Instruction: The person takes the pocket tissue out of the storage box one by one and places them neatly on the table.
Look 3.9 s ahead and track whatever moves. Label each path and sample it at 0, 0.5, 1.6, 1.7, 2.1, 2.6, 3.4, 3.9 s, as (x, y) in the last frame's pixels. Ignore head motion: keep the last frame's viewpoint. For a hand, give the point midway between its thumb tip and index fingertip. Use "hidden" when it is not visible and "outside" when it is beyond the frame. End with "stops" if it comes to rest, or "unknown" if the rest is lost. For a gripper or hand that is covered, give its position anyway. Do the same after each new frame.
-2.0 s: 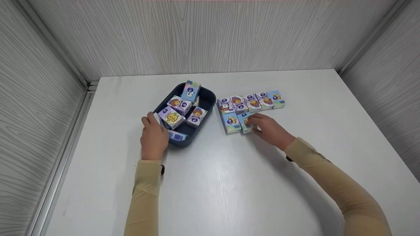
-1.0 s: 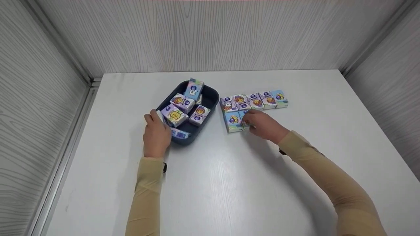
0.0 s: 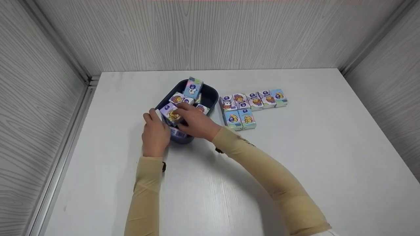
purple tissue pack with yellow cartoon: (172, 114) (171, 114) (173, 111) (176, 109) (200, 103) (236, 104) (265, 118) (261, 117)
right hand: (173, 116) (169, 118) (173, 114) (175, 113) (198, 107) (233, 108) (260, 120) (256, 119)

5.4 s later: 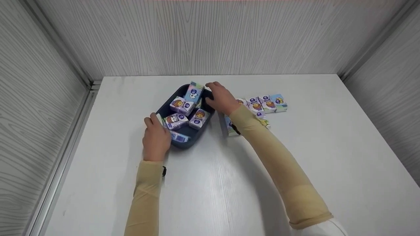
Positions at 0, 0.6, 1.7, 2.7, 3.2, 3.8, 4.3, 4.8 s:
blue tissue pack with white cartoon: (194, 92) (190, 97) (195, 101) (259, 102) (280, 117) (275, 122) stops
right hand: (203, 88) (191, 91) (191, 101) (258, 98) (280, 116) (273, 126) (273, 124) (257, 115)

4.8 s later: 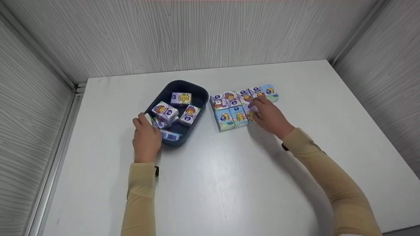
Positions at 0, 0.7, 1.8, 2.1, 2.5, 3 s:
blue tissue pack with white cartoon: (150, 120) (150, 120) (156, 118) (159, 121) (165, 117) (194, 102)
right hand: (247, 108) (176, 111) (149, 115) (157, 117) (164, 113) (197, 99)

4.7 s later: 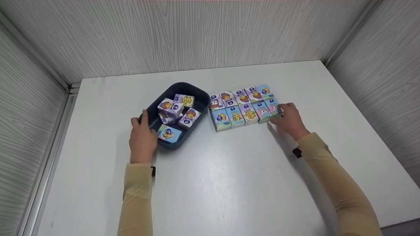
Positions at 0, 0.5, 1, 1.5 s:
right hand: (272, 110) (271, 109) (254, 100) (205, 95)

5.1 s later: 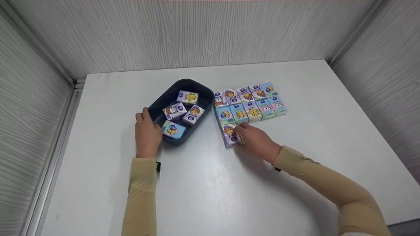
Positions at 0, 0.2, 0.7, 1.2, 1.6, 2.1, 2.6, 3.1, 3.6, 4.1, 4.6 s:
blue tissue pack with yellow and purple cartoon: (173, 130) (173, 130) (173, 130) (172, 130) (171, 129) (170, 129) (167, 125) (178, 114) (218, 111) (259, 130) (253, 135)
right hand: (232, 137) (229, 133) (193, 125) (171, 126) (168, 126) (166, 125) (165, 123) (178, 106) (217, 104) (257, 121) (252, 133)

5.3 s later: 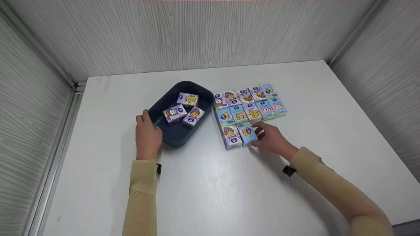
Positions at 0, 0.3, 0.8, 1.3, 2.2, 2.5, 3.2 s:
right hand: (248, 132) (248, 131) (234, 113) (196, 108) (187, 110) (185, 112) (187, 108)

